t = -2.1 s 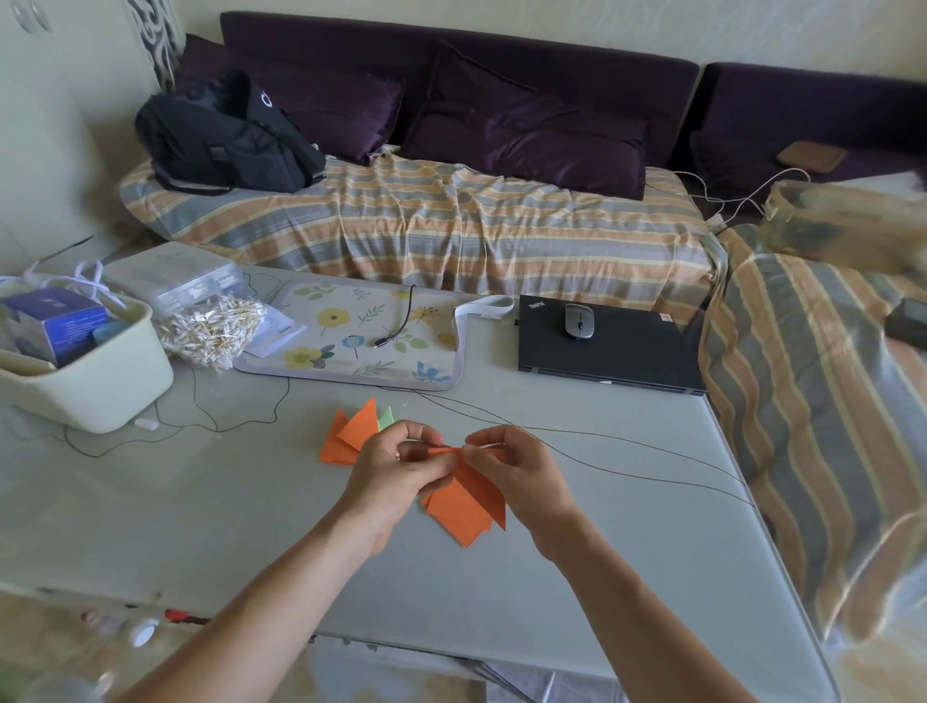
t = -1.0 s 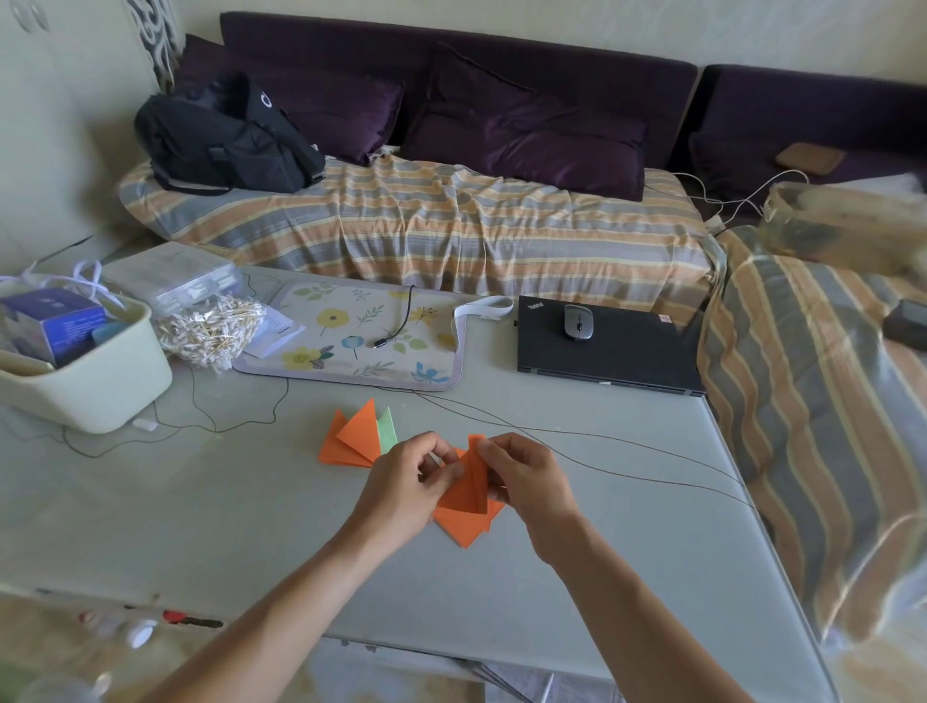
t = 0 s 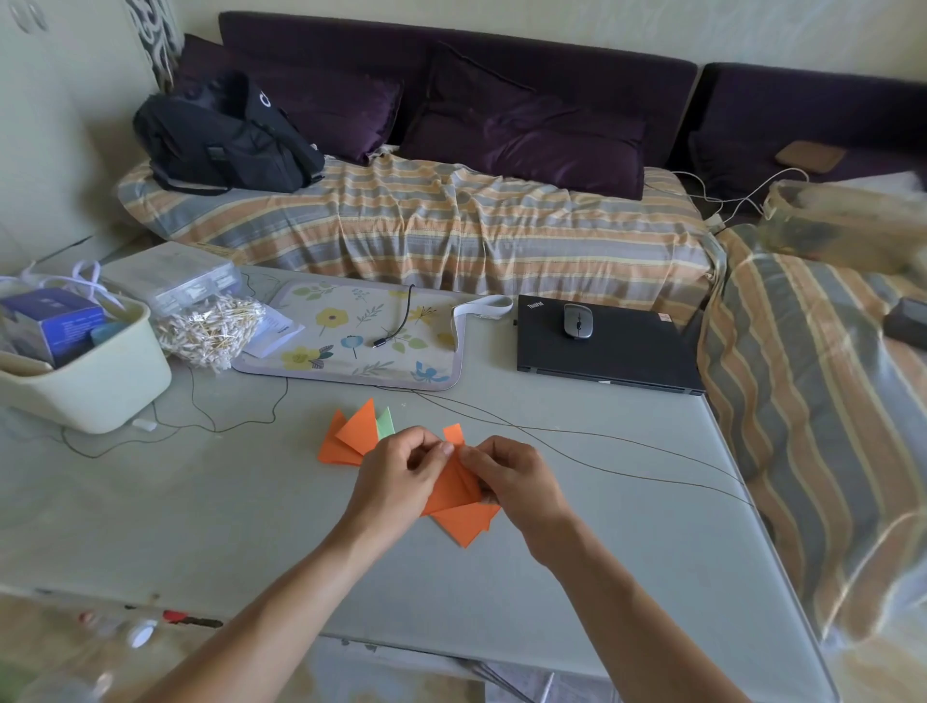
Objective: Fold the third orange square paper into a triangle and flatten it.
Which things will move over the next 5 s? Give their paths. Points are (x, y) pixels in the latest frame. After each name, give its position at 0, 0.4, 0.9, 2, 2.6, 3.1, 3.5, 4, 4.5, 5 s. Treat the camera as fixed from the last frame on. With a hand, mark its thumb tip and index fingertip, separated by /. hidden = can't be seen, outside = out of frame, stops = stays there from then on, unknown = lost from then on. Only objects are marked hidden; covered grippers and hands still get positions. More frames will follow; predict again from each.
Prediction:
orange folding paper (third sheet): (450, 478) (441, 465) (437, 498) (437, 485) (456, 503) (458, 515) (454, 507) (463, 499) stops
left hand: (448, 442)/(443, 461) (431, 433)/(428, 456) (446, 448)/(439, 459) (414, 434)/(422, 447) (448, 457)/(446, 460) (440, 457)/(441, 474) (445, 457)/(441, 467) (447, 486)/(440, 461) (457, 475)/(460, 473) (459, 480)/(444, 468)
right hand: (460, 447)/(475, 475) (454, 456)/(455, 474) (457, 480)/(459, 490) (465, 466)/(463, 477) (464, 458)/(462, 467) (459, 468)/(460, 478) (458, 466)/(462, 479) (473, 462)/(468, 467) (459, 448)/(465, 468) (465, 467)/(460, 473)

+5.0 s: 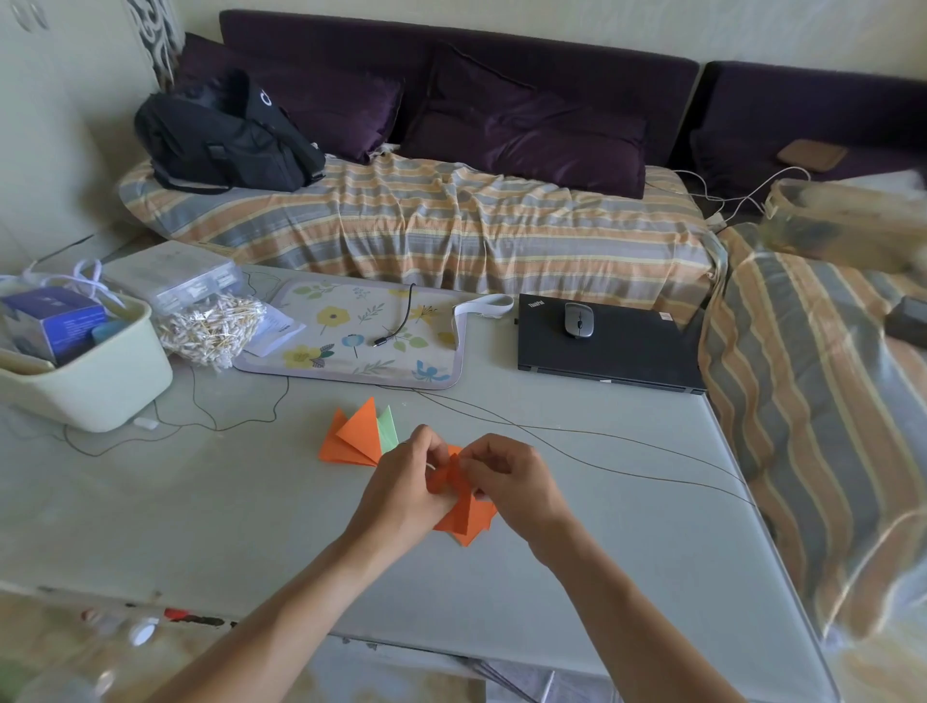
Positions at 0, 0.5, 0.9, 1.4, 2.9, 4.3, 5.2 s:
orange folding paper (third sheet): (458, 499) (452, 527) (464, 529) (473, 512) (470, 513) (447, 507) (462, 499)
left hand: (459, 479)/(445, 467) (447, 473)/(447, 477) (443, 479)/(446, 487) (446, 469)/(459, 476) (439, 469)/(440, 478) (446, 470)/(450, 480) (454, 471)/(445, 485)
right hand: (466, 466)/(461, 472) (469, 476)/(449, 473) (462, 477)/(460, 481) (472, 471)/(471, 456) (461, 475)/(459, 484) (465, 469)/(464, 473) (476, 466)/(473, 471)

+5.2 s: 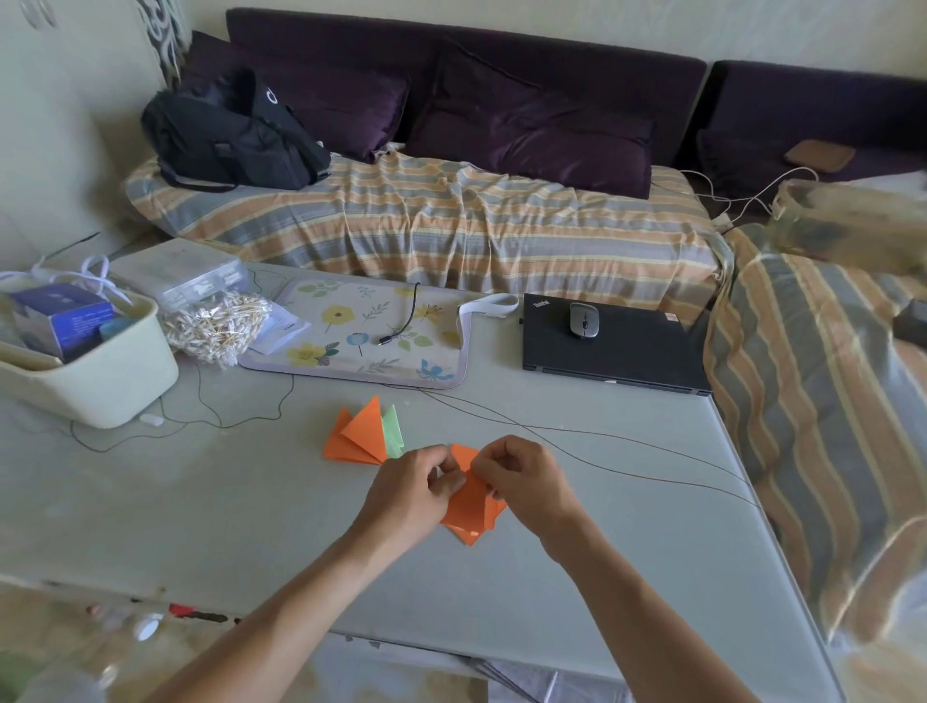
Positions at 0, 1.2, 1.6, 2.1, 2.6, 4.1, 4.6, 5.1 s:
orange folding paper (third sheet): (466, 499) (455, 469) (453, 452) (435, 456) (406, 489) (428, 484) (429, 441) (435, 441)
left hand: (459, 471)/(449, 484) (436, 445)/(434, 462) (428, 444)/(422, 474) (410, 453)/(410, 470) (397, 456)/(400, 465) (422, 459)/(407, 467) (407, 434)/(401, 462) (420, 464)/(424, 487)
right hand: (481, 466)/(478, 471) (459, 470)/(465, 482) (473, 468)/(472, 473) (461, 475)/(454, 473) (439, 495)/(434, 499) (449, 462)/(455, 468) (434, 466)/(437, 476) (437, 461)/(438, 475)

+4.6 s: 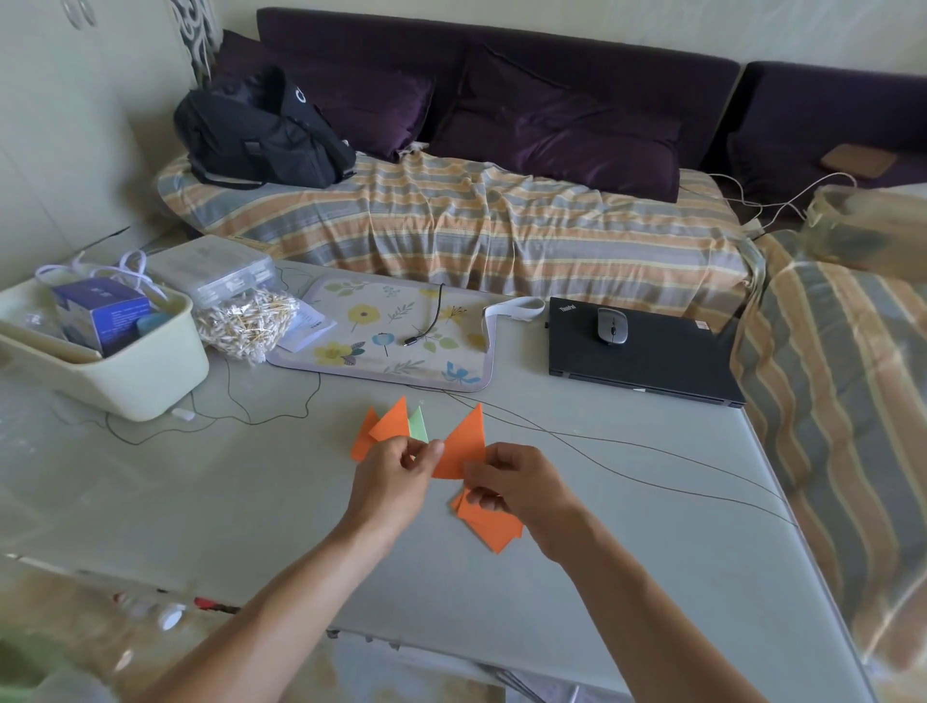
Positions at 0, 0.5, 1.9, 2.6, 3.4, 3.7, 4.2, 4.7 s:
orange folding paper (third sheet): (463, 448) (470, 447) (461, 505) (438, 480) (396, 440) (387, 437) (394, 441) (394, 441)
orange folding paper (fourth sheet): (490, 522) (490, 522) (490, 522) (490, 522) (490, 522) (490, 522) (490, 522) (496, 497)
left hand: (439, 439)/(432, 467) (451, 469)/(455, 493) (445, 462)/(439, 469) (436, 470)/(428, 498) (386, 478)/(388, 506) (385, 477)/(389, 503) (414, 489)/(416, 518) (438, 506)/(441, 533)
right hand: (465, 472)/(468, 483) (468, 467)/(469, 482) (476, 466)/(475, 480) (482, 481)/(476, 487) (435, 452)/(424, 455) (430, 446)/(420, 455) (485, 491)/(510, 465) (489, 500)/(510, 461)

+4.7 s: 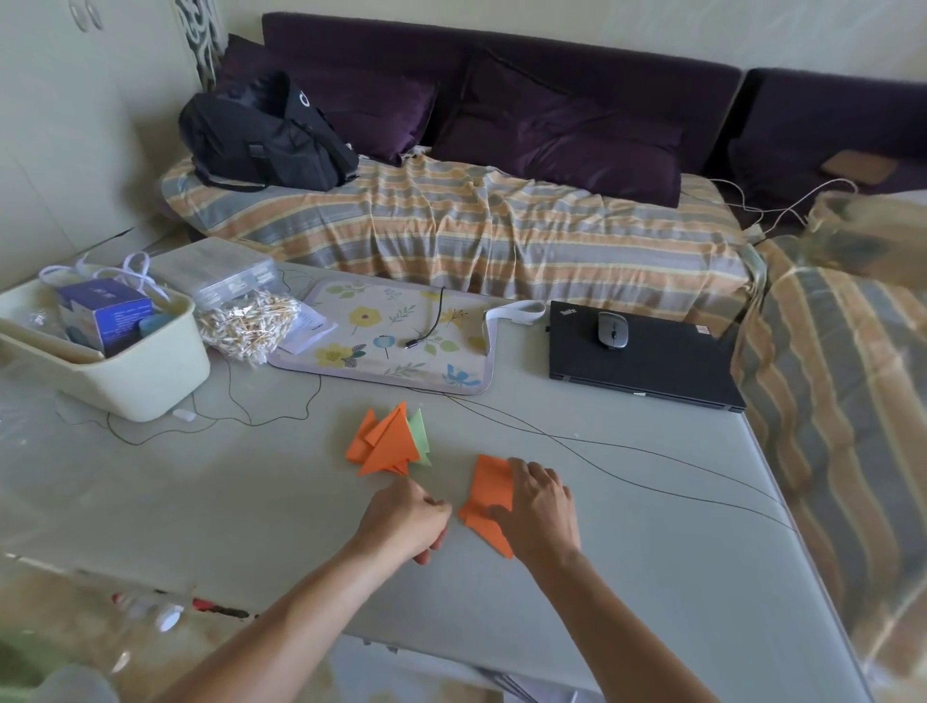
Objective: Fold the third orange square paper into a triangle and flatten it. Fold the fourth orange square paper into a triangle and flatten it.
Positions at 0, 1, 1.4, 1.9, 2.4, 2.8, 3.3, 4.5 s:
orange folding paper (fourth sheet): (494, 500) (504, 542) (502, 525) (517, 496) (513, 496) (504, 487) (492, 518) (514, 496)
stack of orange paper squares: (487, 522) (501, 571) (511, 558) stops
left hand: (436, 508)/(439, 535) (480, 516)/(468, 527) (457, 519)/(466, 513) (462, 479)/(469, 481) (468, 449)/(473, 474) (468, 466)/(469, 475) (467, 488)/(476, 493) (480, 461)/(487, 449)
right hand: (488, 502)/(509, 464) (489, 520)/(491, 492) (512, 509)/(505, 483) (518, 476)/(524, 475) (489, 490)/(496, 483) (478, 501)/(489, 479) (498, 491)/(493, 492) (501, 456)/(502, 462)

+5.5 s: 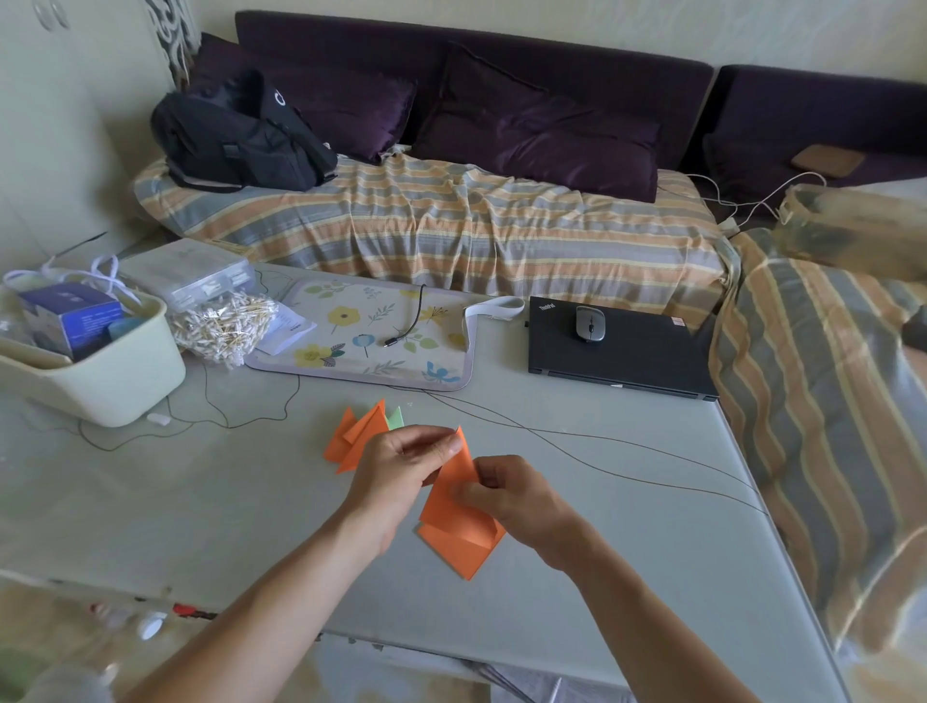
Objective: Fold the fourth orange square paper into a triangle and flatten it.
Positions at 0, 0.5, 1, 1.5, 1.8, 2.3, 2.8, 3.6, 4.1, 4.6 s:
orange folding paper (fourth sheet): (455, 490) (454, 491) (455, 493) (455, 484) (480, 465) (482, 474) (473, 473) (470, 473) (460, 465) (448, 454)
left hand: (461, 440)/(460, 436) (457, 432)/(457, 434) (461, 430)/(462, 431) (453, 434)/(455, 434) (459, 453)/(463, 452) (469, 460)/(475, 457) (455, 461)/(462, 461) (445, 463)/(456, 472) (442, 449)/(447, 459) (428, 441)/(434, 449)
right hand: (452, 486)/(449, 496) (452, 487)/(455, 498) (447, 488)/(445, 492) (454, 481)/(465, 496) (475, 454)/(484, 479) (497, 434)/(497, 445) (486, 436)/(482, 450) (478, 452)/(477, 466) (468, 458)/(469, 471) (468, 466)/(468, 481)

